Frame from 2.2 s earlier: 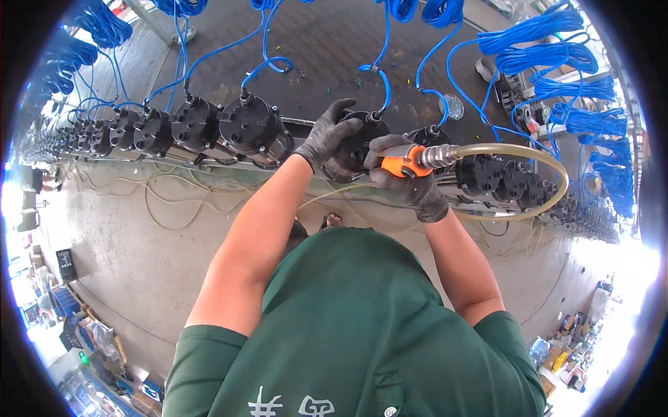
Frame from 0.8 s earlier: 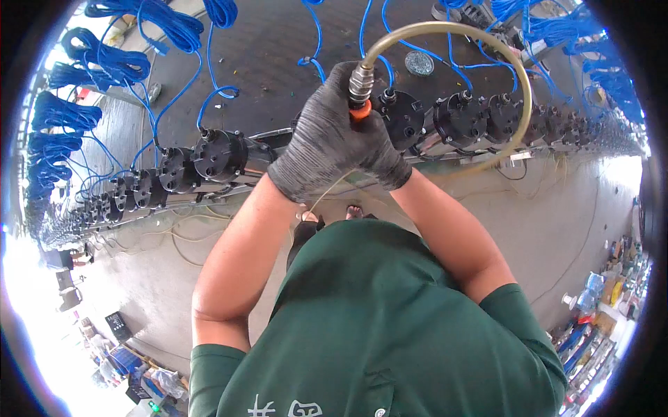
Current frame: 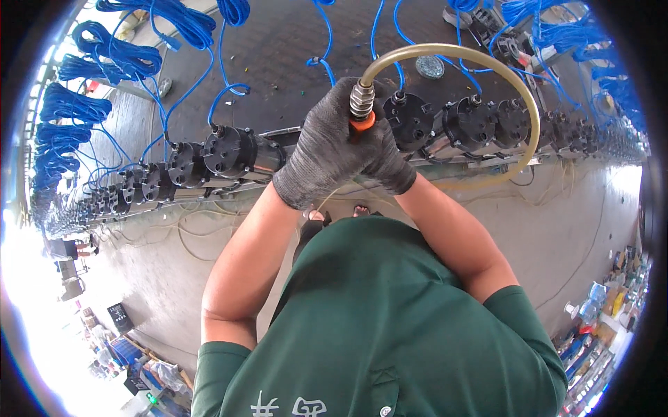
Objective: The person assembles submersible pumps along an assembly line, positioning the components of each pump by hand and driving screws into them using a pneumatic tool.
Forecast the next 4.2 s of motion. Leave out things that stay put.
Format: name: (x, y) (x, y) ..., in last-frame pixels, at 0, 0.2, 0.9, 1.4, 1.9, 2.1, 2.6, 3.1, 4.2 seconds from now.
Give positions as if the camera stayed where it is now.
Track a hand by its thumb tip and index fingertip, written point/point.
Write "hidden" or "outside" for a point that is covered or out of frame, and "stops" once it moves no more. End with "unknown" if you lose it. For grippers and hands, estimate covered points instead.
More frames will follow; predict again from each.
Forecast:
left hand: (379, 130)/(378, 91) (384, 136)/(377, 92) (381, 137)/(375, 93) (382, 135)/(379, 96) (381, 144)/(375, 98) (380, 150)/(373, 100) (361, 199)/(369, 189) (383, 171)/(384, 166) (382, 173)/(382, 169)
right hand: (340, 128)/(338, 96) (332, 141)/(337, 103) (334, 144)/(337, 101) (332, 147)/(340, 106) (333, 147)/(338, 108) (345, 142)/(345, 112) (339, 142)/(339, 114) (334, 151)/(332, 123) (335, 154)/(335, 129)

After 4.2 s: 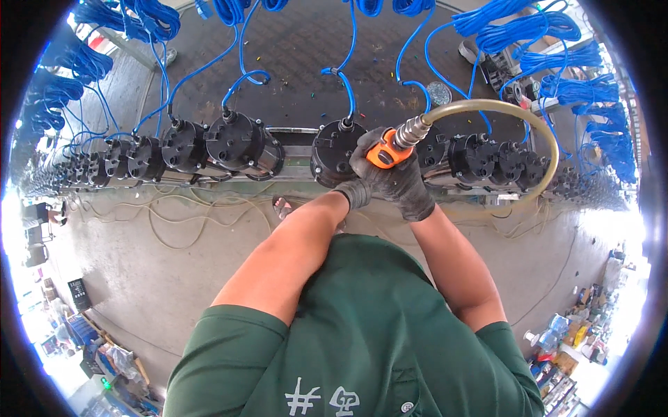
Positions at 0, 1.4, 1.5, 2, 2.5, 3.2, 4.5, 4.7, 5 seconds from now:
orange pneumatic screwdriver with air hose: (389, 149) (378, 138) (377, 140) (388, 133) (391, 131) (389, 143) (386, 141) (384, 138) (380, 137)
black submersible pump with blue cable: (338, 152) (327, 157) (322, 155) (327, 147) (320, 128) (320, 128) (320, 128) (320, 128) (326, 134)
left hand: (376, 188)/(376, 184) (349, 146)/(365, 110) (348, 147)/(365, 111) (353, 130)/(359, 101) (403, 162)/(402, 96) (384, 166)/(406, 120) (384, 166)/(402, 128) (387, 166)/(401, 126) (381, 168)/(400, 116)
right hand: (353, 166)/(359, 141) (345, 151)/(351, 131) (346, 151)/(354, 131) (347, 142)/(363, 128) (365, 134)/(370, 112) (344, 145)/(363, 125) (341, 146)/(363, 122) (339, 147)/(359, 122) (341, 144)/(358, 119)

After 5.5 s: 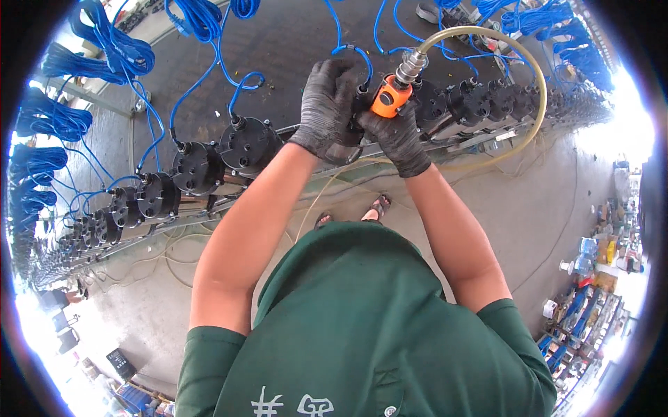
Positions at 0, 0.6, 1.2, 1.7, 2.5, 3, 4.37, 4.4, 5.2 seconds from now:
orange pneumatic screwdriver with air hose: (390, 97) (392, 98) (406, 94) (397, 101) (398, 98) (396, 96) (391, 105) (391, 108) (389, 102)
black submersible pump with blue cable: (353, 119) (349, 124) (336, 111) stops
left hand: (354, 83)/(350, 67) (357, 119)/(355, 87) (425, 104)/(410, 57) (412, 116)/(415, 77) (410, 113)/(418, 74) (412, 115)/(407, 77) (402, 119)/(391, 85) (402, 120)/(388, 86) (342, 124)/(331, 101)
right hand: (357, 119)/(364, 97) (359, 116)/(366, 100) (374, 111)/(376, 87) (363, 115)/(371, 85) (393, 102)/(375, 89) (396, 101)/(372, 88) (387, 105)/(365, 94) (380, 109)/(361, 98) (359, 125)/(364, 96)

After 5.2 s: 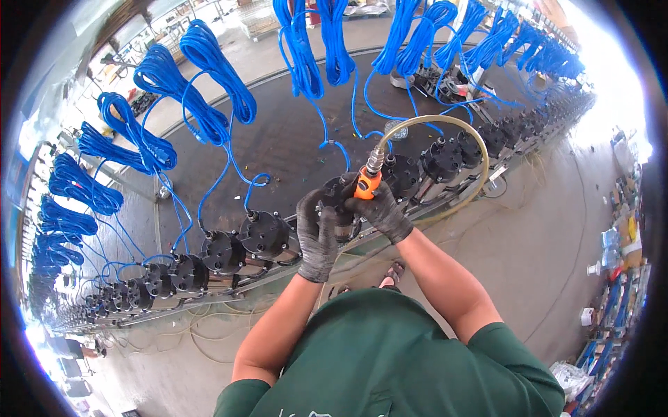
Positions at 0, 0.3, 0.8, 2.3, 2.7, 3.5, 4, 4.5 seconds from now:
orange pneumatic screwdriver with air hose: (367, 182) (358, 182) (366, 181) (369, 187) (406, 171) (369, 172) (351, 182) (350, 180)
left hand: (331, 210)/(320, 192) (354, 200)/(342, 168) (375, 197)/(365, 165) (355, 184)/(350, 170) (352, 180)/(347, 171) (341, 238)/(334, 229) stops
right hand: (346, 207)/(347, 182) (354, 194)/(341, 182) (350, 200)/(347, 180) (346, 207)/(349, 190) (375, 188)/(376, 163) (343, 190)/(341, 166) (325, 201)/(329, 174) (327, 208)/(325, 189)

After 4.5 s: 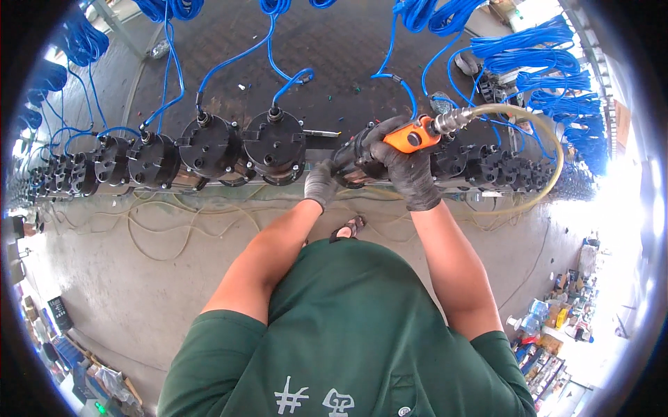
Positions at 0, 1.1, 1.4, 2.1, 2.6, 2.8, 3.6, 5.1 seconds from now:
orange pneumatic screwdriver with air hose: (412, 136) (399, 124) (401, 121) (502, 141) (484, 158) (478, 155) (422, 124) (414, 119)
black submersible pump with blue cable: (361, 156) (363, 165) (364, 164) (401, 158) (430, 191) stops
left hand: (337, 177)/(334, 166) (367, 176)/(349, 150) (367, 176)/(350, 150) (377, 174)/(337, 149) (345, 185)/(338, 182) (375, 188)/(375, 181) (382, 163)/(386, 153) (438, 126)/(426, 83)
right hand: (369, 151)/(377, 128) (362, 144)/(370, 120) (363, 141)/(370, 119) (476, 148)/(471, 126) (464, 177)/(460, 145) (458, 174)/(457, 143) (403, 149)/(401, 124) (385, 146)/(376, 115)

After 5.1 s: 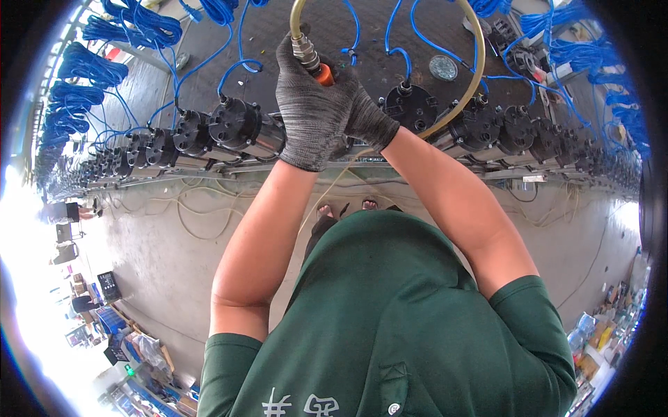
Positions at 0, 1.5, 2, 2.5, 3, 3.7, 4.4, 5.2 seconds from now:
orange pneumatic screwdriver with air hose: (322, 74) (320, 69) (332, 77) (321, 79) (319, 81) (319, 76) (317, 84) (328, 89)
left hand: (348, 73)/(305, 35) (345, 81)/(325, 48) (355, 81)/(328, 50) (351, 77)/(317, 58) (351, 80)/(318, 57) (342, 88)/(323, 57) (284, 68)/(284, 59) (319, 98)/(312, 77)
right hand: (300, 106)/(295, 81) (312, 111)/(304, 81) (320, 108)/(306, 85) (310, 103)/(297, 85) (307, 92)/(302, 84) (310, 84)/(302, 79) (310, 113)/(298, 95) (312, 122)/(309, 98)

